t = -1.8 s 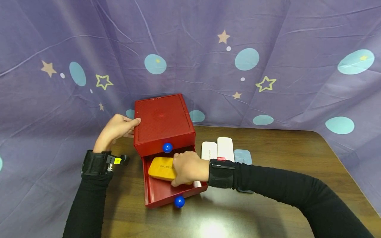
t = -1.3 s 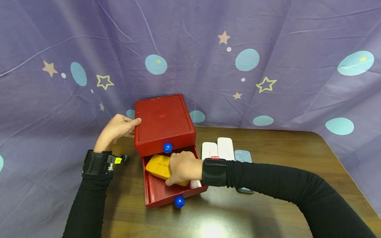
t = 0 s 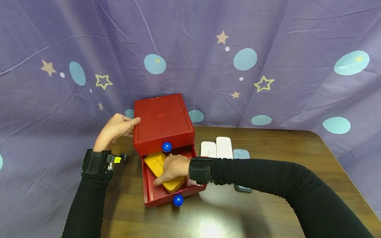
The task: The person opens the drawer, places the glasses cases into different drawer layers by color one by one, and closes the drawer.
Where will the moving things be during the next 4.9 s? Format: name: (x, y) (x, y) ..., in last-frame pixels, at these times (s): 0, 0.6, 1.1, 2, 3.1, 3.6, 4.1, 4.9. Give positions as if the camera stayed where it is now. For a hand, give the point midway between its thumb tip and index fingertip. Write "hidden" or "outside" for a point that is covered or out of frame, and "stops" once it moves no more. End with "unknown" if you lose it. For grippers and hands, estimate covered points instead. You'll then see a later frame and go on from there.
right hand: (166, 177) (163, 177) (160, 177) (163, 177) (180, 177) (194, 168) (223, 156) (250, 159)

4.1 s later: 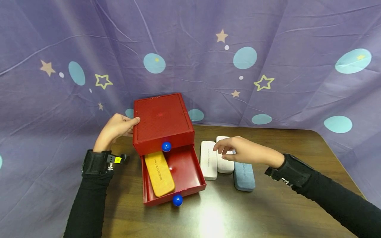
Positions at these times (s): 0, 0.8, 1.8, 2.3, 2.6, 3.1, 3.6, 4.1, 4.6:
right hand: (223, 156) (250, 158) (245, 159) (244, 160) (246, 161) (247, 159) (252, 168) stops

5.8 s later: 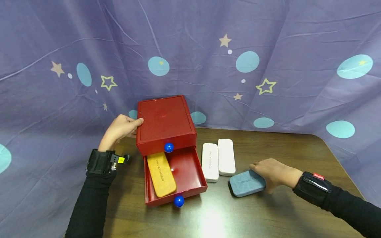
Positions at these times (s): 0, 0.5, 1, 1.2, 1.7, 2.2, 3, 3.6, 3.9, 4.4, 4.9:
blue glasses case: (252, 182) (254, 177) (249, 165) (242, 162) (222, 163) (206, 167) (195, 164) (191, 162) (189, 162) (187, 162) (185, 164)
right hand: (266, 184) (266, 181) (258, 169) (250, 165) (227, 167) (213, 173) (204, 170) (196, 168) (194, 168) (190, 167) (187, 169)

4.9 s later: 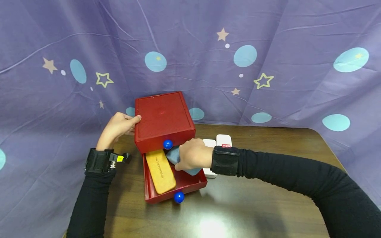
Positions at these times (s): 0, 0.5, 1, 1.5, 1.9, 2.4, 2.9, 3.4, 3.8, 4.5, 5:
right hand: (186, 165) (181, 166) (179, 166) (179, 167) (178, 167) (177, 166) (179, 166) stops

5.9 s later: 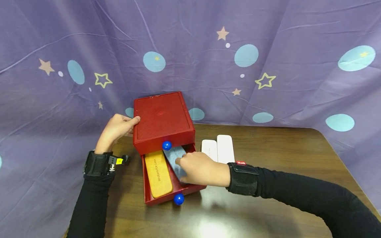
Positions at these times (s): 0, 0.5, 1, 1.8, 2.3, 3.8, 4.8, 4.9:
red drawer with blue knob: (173, 175) (173, 175) (173, 175) (173, 173) (174, 173) (172, 164) (169, 157) (169, 157)
right hand: (185, 176) (175, 204) (183, 220) (186, 218) (185, 215) (178, 191) (172, 172) (172, 171)

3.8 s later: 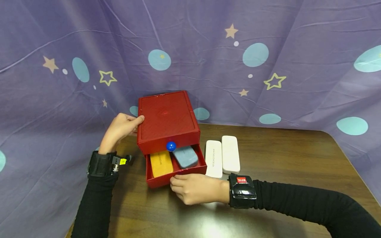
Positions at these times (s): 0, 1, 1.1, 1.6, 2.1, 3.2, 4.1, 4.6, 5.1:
red drawer with blue knob: (176, 165) (173, 158) (173, 158) (173, 156) stops
right hand: (181, 194) (176, 174) (175, 173) (175, 169) (175, 165) (175, 167) (176, 176) stops

